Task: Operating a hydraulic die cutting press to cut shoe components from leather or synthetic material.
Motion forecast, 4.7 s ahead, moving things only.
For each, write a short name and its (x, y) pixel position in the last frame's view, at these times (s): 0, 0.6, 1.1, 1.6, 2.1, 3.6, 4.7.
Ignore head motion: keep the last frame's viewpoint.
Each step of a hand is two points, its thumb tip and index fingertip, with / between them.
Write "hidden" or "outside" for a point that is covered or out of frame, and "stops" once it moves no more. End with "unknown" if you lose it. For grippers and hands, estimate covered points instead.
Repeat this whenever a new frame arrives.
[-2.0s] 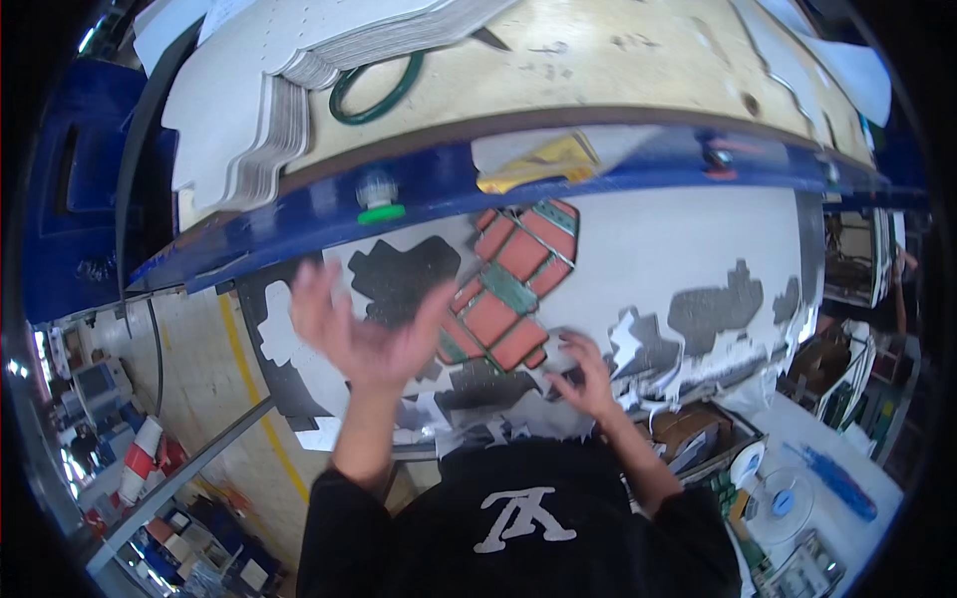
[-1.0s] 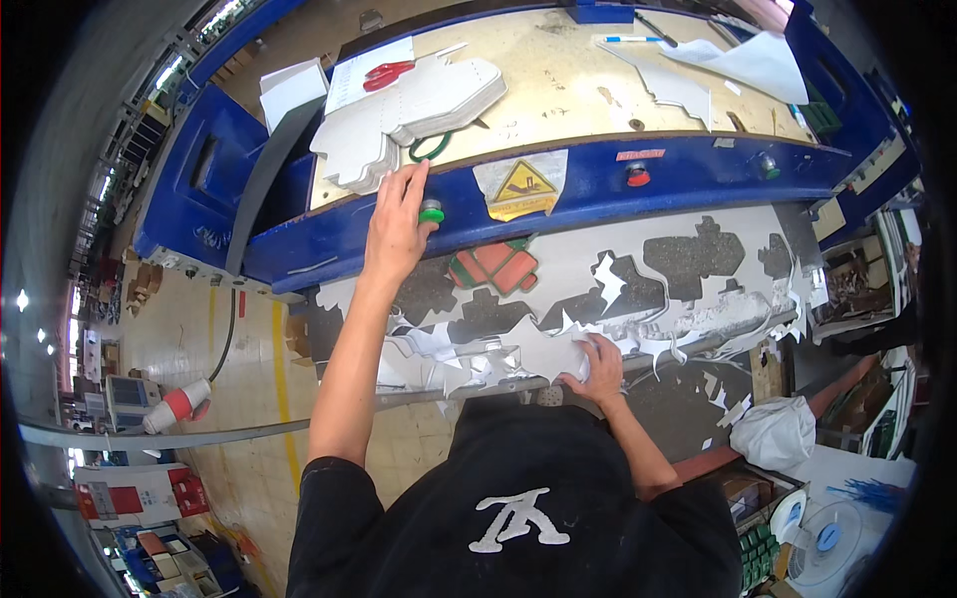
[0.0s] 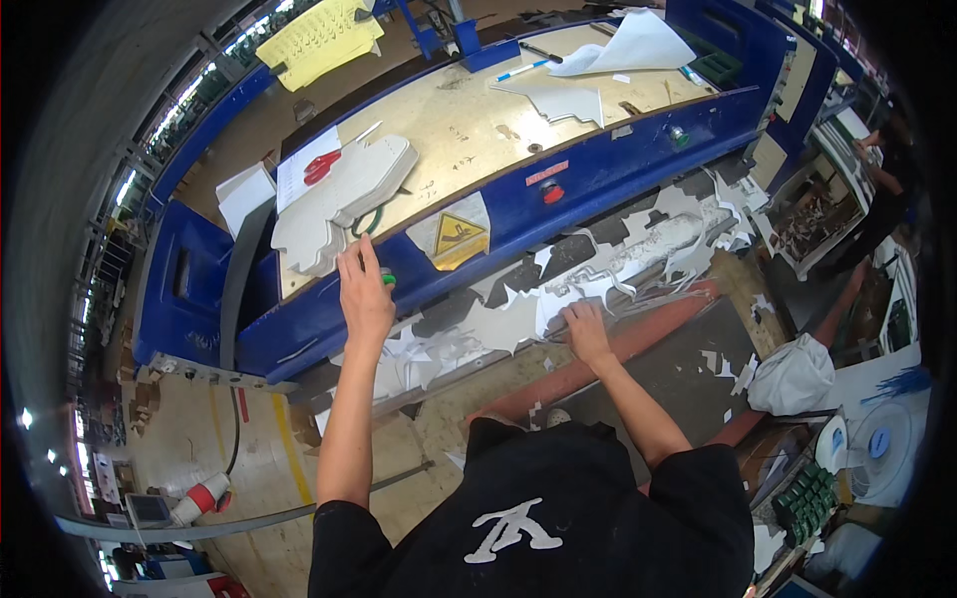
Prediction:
red and green cutting die: hidden hidden hidden hidden hidden (480, 303) (553, 315)
dark sliding cutting table: (531, 292) (506, 299) (504, 294) (585, 246) (606, 238) (536, 341) (536, 341)
grey material sheet with cut-outs: (531, 281) (503, 305) (498, 293) (608, 236) (631, 231) (565, 268) (565, 268)
left hand: (385, 285)/(365, 232) (378, 281)/(356, 246) (447, 382)/(436, 365) (442, 366)/(425, 353) (449, 381)/(432, 366) (456, 371)/(440, 376) (461, 342)/(437, 337)
right hand: (565, 333)/(560, 310) (562, 335)/(558, 303) (565, 324)/(568, 308) (544, 313)/(548, 295) (551, 320)/(552, 300) (475, 357)/(439, 337) (603, 366)/(587, 367)

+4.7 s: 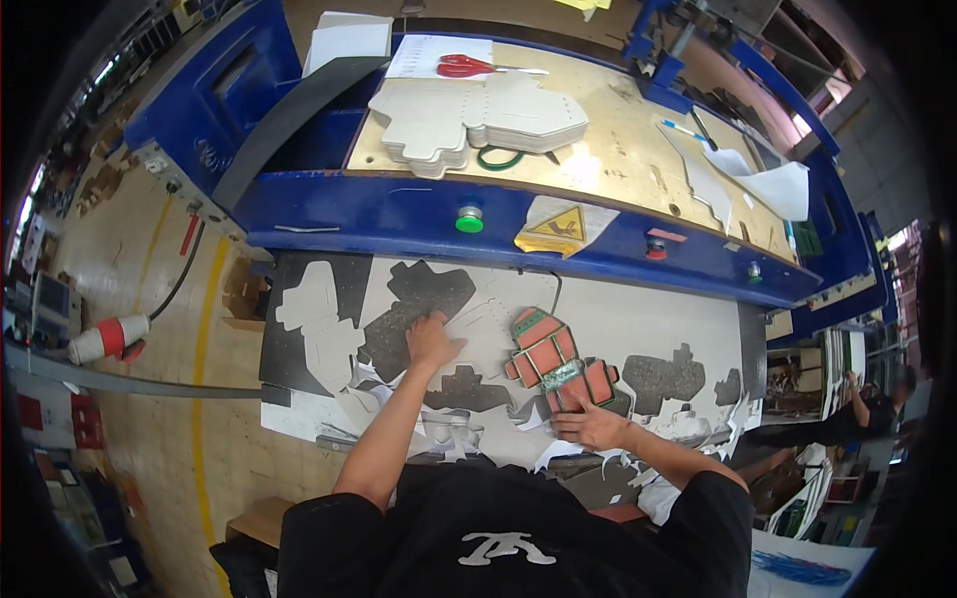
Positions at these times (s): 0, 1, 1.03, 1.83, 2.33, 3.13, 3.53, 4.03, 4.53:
grey die-cut piece: (476, 321) (502, 299) (501, 300) (486, 326) (378, 323) (328, 350) (315, 327) (305, 321) (303, 329)
left hand: (464, 341)/(440, 319) (441, 334)/(441, 323) (441, 333)/(440, 323) (457, 338)/(452, 332) (393, 357)/(400, 355) (331, 360)/(329, 361) (339, 354)/(307, 347) (359, 371)/(308, 347) (353, 370)/(303, 335)
right hand: (576, 442)/(562, 435) (469, 355)/(463, 338) (474, 355)/(466, 339) (460, 374)/(468, 347) (469, 387)/(483, 360) (377, 319)/(392, 295) (383, 355)/(368, 320) (372, 356)/(356, 326) (418, 347)/(422, 321)

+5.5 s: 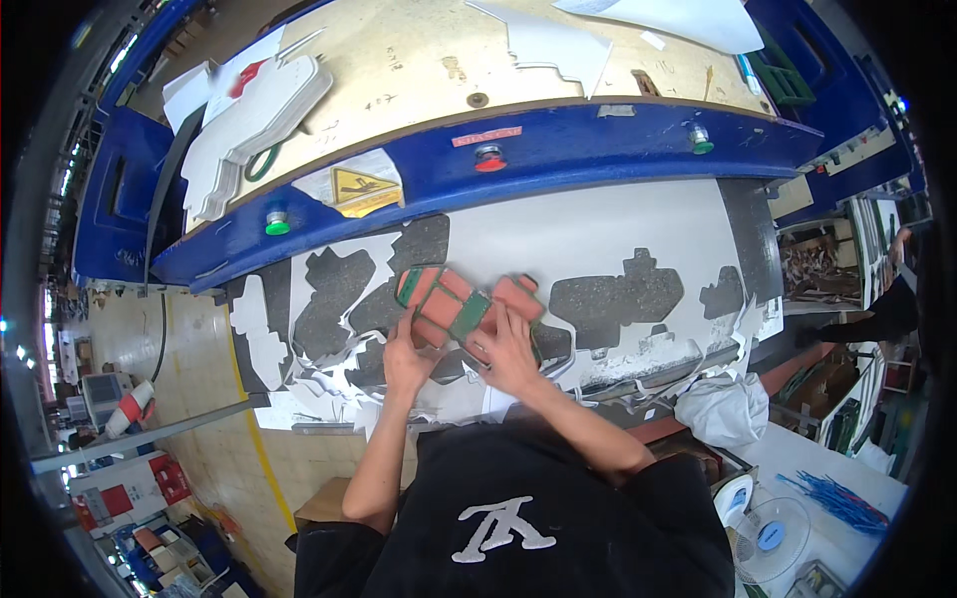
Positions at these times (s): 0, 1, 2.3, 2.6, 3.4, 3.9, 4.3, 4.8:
red and green cutting die: (471, 314) (525, 237) (512, 236) (512, 236) (520, 236) (521, 241) (527, 240) (515, 234)
grey material sheet with cut-outs: (523, 254) (523, 254) (523, 292) (520, 289) (522, 301) stops
left hand: (443, 350)/(413, 304) (506, 289)/(439, 241) (512, 349)/(491, 318) (539, 349)/(519, 319) (499, 294)/(457, 261) (500, 297)/(456, 264) (502, 294)/(461, 261) (484, 271)/(439, 241)
right hand: (485, 358)/(472, 330) (568, 265)/(600, 225) (536, 321)/(550, 303) (553, 299)/(567, 277) (574, 268)/(591, 254) (574, 277)/(593, 263) (587, 273)/(606, 260) (538, 333)/(561, 309)

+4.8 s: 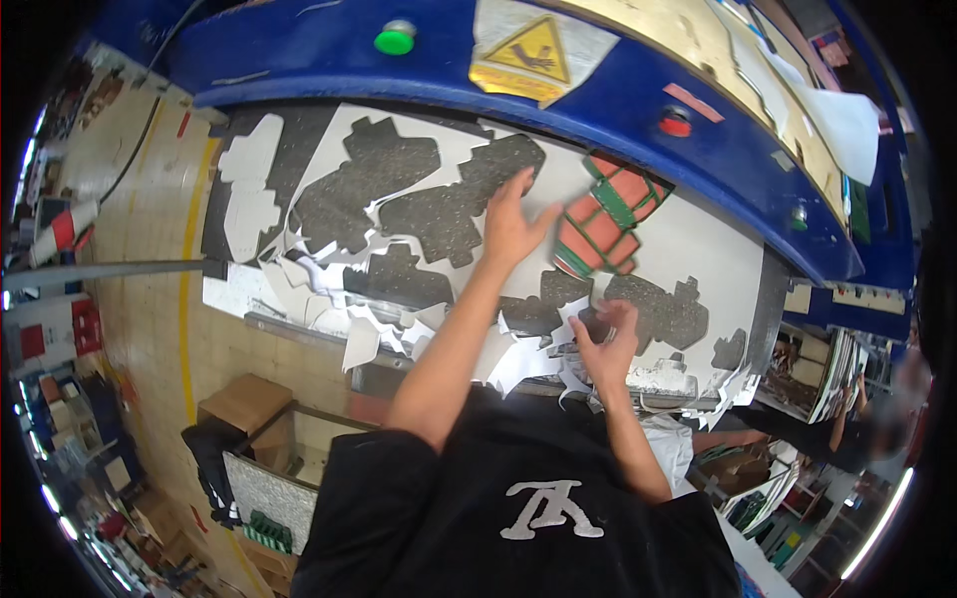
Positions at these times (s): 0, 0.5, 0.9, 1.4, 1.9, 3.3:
red and green cutting die: (610, 206) (608, 207) (596, 202) (605, 203) (602, 200) (564, 221)
left hand: (559, 225)/(526, 172) (549, 248)/(529, 197) (543, 265)/(515, 224) (550, 258)/(525, 213) (542, 255)/(517, 210) (516, 293)/(470, 225)
right hand: (583, 313)/(614, 299) (628, 240)/(657, 232) (622, 225)/(646, 208) (628, 229)/(657, 214) (619, 228)/(650, 213) (594, 257)/(635, 228)

